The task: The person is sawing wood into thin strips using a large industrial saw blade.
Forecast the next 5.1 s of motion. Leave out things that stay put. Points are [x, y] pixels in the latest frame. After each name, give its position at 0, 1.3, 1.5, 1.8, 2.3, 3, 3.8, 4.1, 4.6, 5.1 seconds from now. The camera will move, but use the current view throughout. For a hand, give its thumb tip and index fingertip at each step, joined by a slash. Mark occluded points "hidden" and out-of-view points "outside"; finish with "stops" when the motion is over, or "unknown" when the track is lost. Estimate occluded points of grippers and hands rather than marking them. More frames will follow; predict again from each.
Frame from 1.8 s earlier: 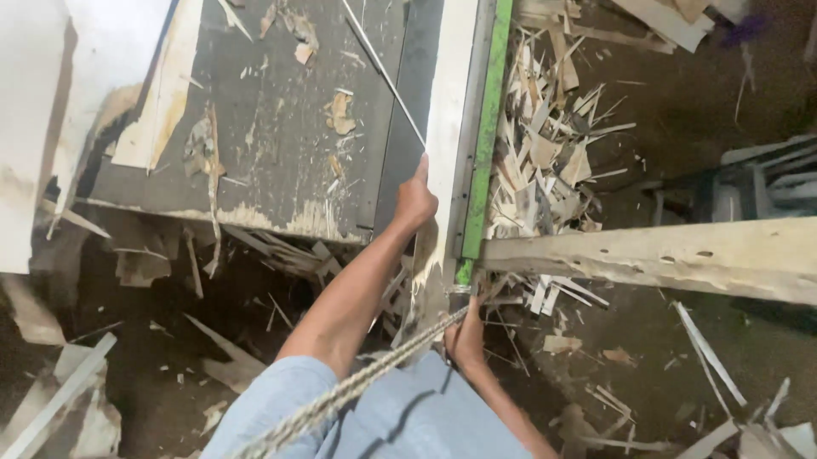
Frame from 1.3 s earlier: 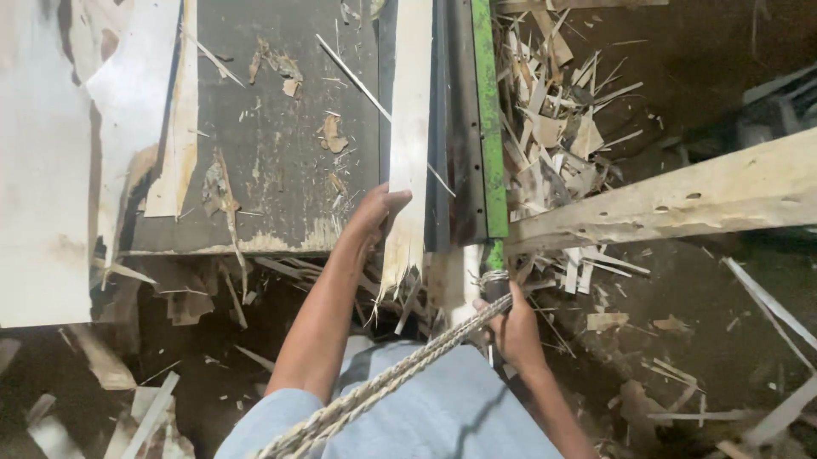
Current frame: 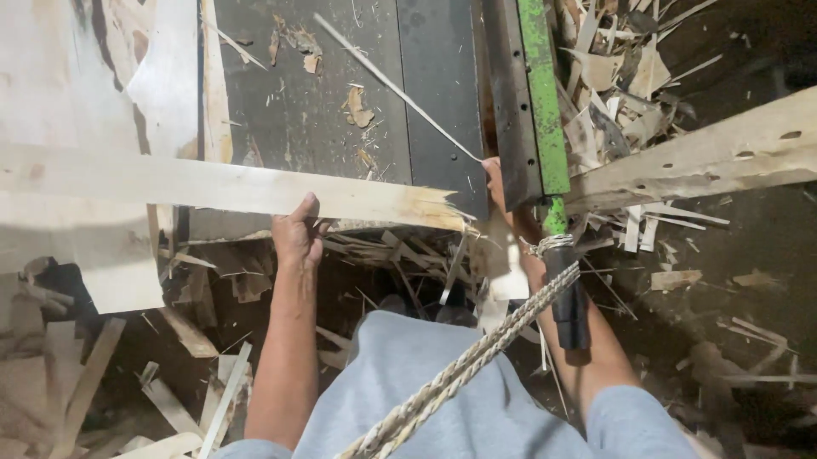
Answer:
green guillotine blade lever with black handle: [543, 134] [552, 130] [531, 134] [514, 126] [528, 96] [514, 105] [501, 103] [496, 110] [500, 112] [507, 122]
long pale veneer strip: [230, 187] [286, 159] [283, 160] [274, 150] [366, 121] [346, 148] [216, 133] [230, 130] [251, 117] [257, 123]
left hand: [311, 195]/[301, 188] [382, 151]/[378, 148] [386, 153]/[380, 148] [380, 142]/[375, 139] [349, 223]/[345, 212] [319, 234]/[344, 238] [189, 170]/[189, 170] [227, 147]/[224, 144] [220, 138]/[220, 132] [227, 140]/[226, 136]
right hand: [489, 168]/[490, 169] [555, 308]/[578, 271] [529, 299]/[549, 276] [511, 287]/[526, 271] [531, 286]/[541, 269] [519, 292]/[539, 275] [512, 290]/[538, 263] [508, 296]/[533, 270] [513, 291]/[537, 271] [513, 296]/[537, 276]

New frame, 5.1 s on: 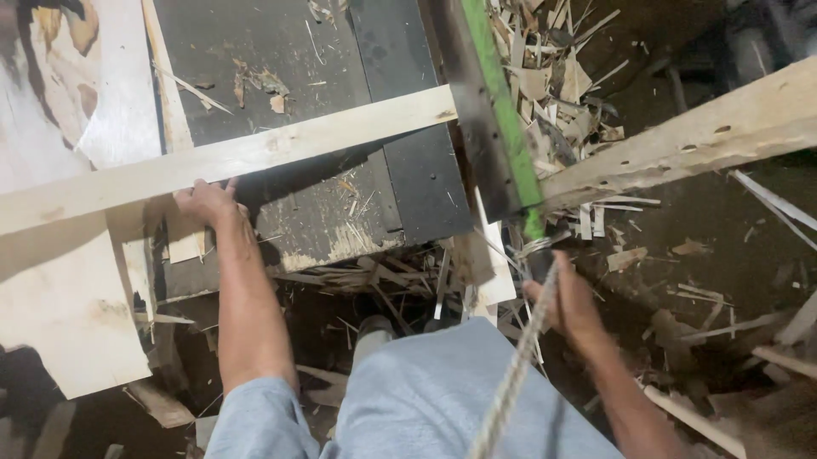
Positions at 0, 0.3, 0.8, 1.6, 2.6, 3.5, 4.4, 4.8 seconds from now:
green guillotine blade lever with black handle: [504, 121] [472, 120] [606, 26] stops
long pale veneer strip: [227, 158] [198, 177] [222, 240] [166, 317] hidden hidden hidden hidden
veneer strip with brown stain: [490, 255] [490, 255] [490, 255] hidden hidden [463, 120] [522, 50] outside
left hand: [197, 179]/[195, 176] [194, 195]/[190, 189] [194, 257]/[187, 250] [255, 348]/[245, 342] [290, 387]/[288, 373] [360, 310]/[359, 304] [375, 292]/[376, 291] [414, 186]/[401, 167]
right hand: [526, 284]/[541, 262] [499, 282]/[515, 260] [541, 259]/[525, 234] [417, 297]/[416, 296] [334, 339]/[334, 323] [475, 267]/[496, 252] [557, 221]/[556, 217] [682, 177]/[682, 173]

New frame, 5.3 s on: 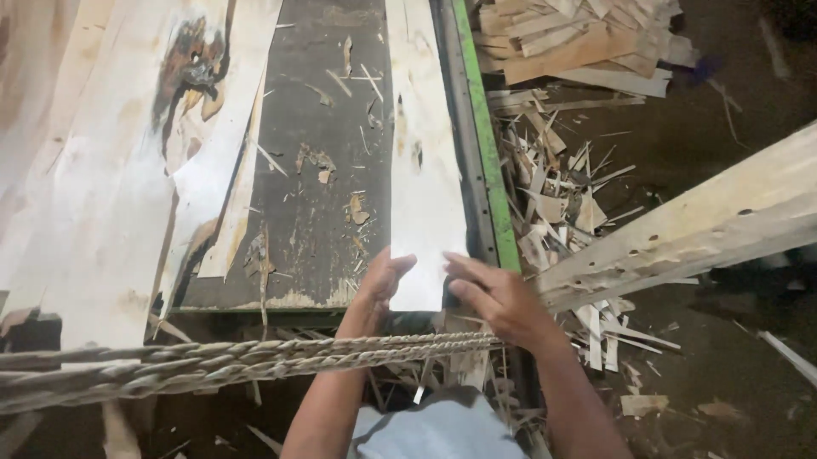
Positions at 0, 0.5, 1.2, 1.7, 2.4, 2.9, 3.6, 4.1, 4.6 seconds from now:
green guillotine blade lever with black handle: [488, 172] [488, 172] [488, 172] [488, 172] [488, 172] [494, 184] [475, 197] stops
veneer strip with brown stain: [425, 153] [415, 179] [415, 186] [435, 174] [433, 209] [438, 219] stops
left hand: [409, 253]/[414, 246] [403, 307]/[398, 291] [406, 332]/[402, 305] [451, 278]/[443, 246] [416, 306]/[403, 275] [424, 335]/[410, 302] [433, 305]/[419, 276] stops
right hand: [455, 284]/[446, 252] [505, 336]/[500, 326] [429, 326]/[431, 310] [437, 343]/[451, 318] [514, 343]/[500, 328] [509, 355]/[518, 332] [489, 362]/[495, 331] [485, 358]/[496, 331] [483, 358]/[496, 326]

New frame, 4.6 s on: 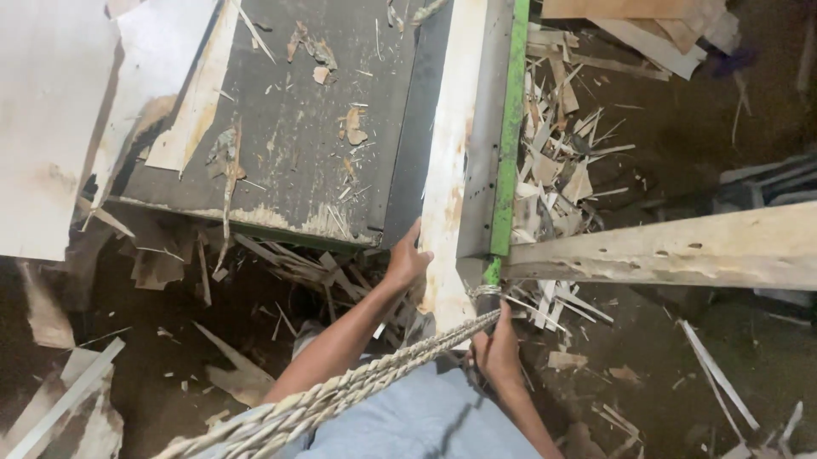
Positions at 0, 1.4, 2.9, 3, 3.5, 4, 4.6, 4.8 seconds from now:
green guillotine blade lever with black handle: [506, 153] [517, 170] [588, 163] [583, 166] [594, 202] [594, 202] [567, 196] [598, 204]
veneer strip with brown stain: [448, 166] [454, 169] [439, 107] [434, 108] [444, 155] [377, 130] [254, 140] [276, 142]
left hand: [429, 251]/[417, 215] [439, 217]/[425, 181] [415, 271]/[395, 223] [406, 262]/[393, 225] [424, 263]/[430, 252] [405, 173]/[397, 166] [357, 160]/[350, 156] [358, 159]/[352, 157]
right hand: [473, 326]/[492, 295] [480, 320]/[495, 293] [481, 323]/[493, 308] [477, 318]/[495, 303] [421, 306]/[418, 302] [459, 295]/[450, 302] [505, 340]/[524, 305] [541, 349]/[562, 301]

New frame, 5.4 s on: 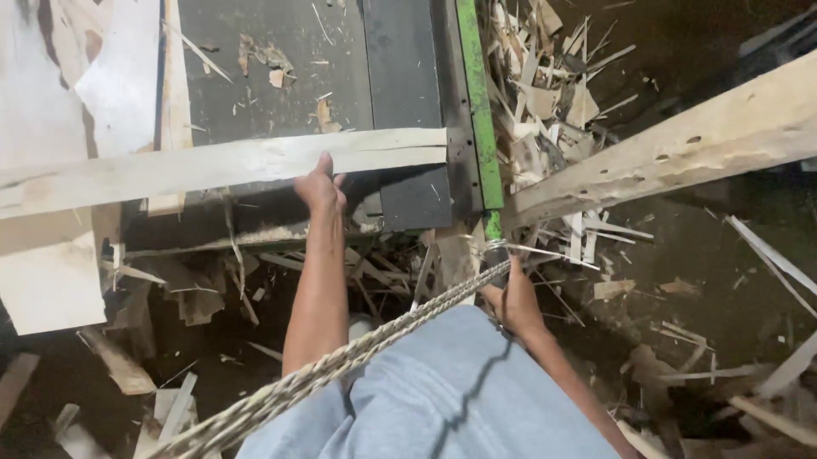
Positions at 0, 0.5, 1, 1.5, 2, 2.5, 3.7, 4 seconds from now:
green guillotine blade lever with black handle: [481, 128] [484, 92] [476, 86] [416, 27] [416, 27] [416, 27] [416, 27] [490, 73]
veneer strip with brown stain: [223, 164] [337, 156] [326, 123] [292, 123] [214, 152] [230, 107] [390, 92] [401, 90]
left hand: [324, 150]/[314, 147] [353, 224]/[342, 218] [324, 215]/[307, 193] [202, 243]/[202, 244] [13, 303]/outside [236, 109]/[222, 81] [403, 237]/[381, 200] [419, 221]/[396, 182]
right hand: [479, 283]/[494, 257] [487, 279]/[498, 261] [486, 274]/[494, 254] [547, 173]/[589, 123] [415, 50]/[394, 35] [314, 138]/[297, 110] [541, 233]/[539, 218] [503, 272]/[515, 242]

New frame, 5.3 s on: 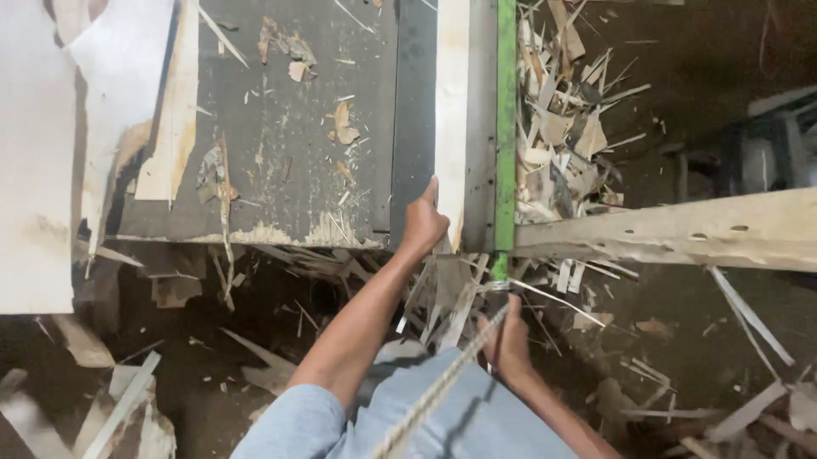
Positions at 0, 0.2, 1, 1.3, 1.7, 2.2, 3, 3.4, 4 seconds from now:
green guillotine blade lever with black handle: [503, 147] [495, 148] [587, 287] [625, 414] [625, 414] [625, 414] [530, 253] [519, 196] [497, 145]
veneer strip with brown stain: [451, 128] [453, 126] [427, 161] [435, 176] [417, 191] [404, 179] [217, 172] [233, 164] [138, 222]
left hand: [437, 207]/[430, 168] [436, 203]/[432, 164] [417, 262]/[421, 248] [419, 274]/[424, 269] [411, 261]/[415, 249] [412, 253]/[412, 231] [344, 184]/[340, 181] [352, 174]/[347, 168] [326, 243]/[321, 234]
right hand: [484, 316]/[503, 290] [469, 301]/[487, 278] [507, 323]/[500, 295] [438, 305]/[450, 269] [429, 364]/[424, 350] [428, 308]/[425, 301] [492, 351]/[508, 313] [499, 345]/[523, 304] [515, 325]/[489, 310]

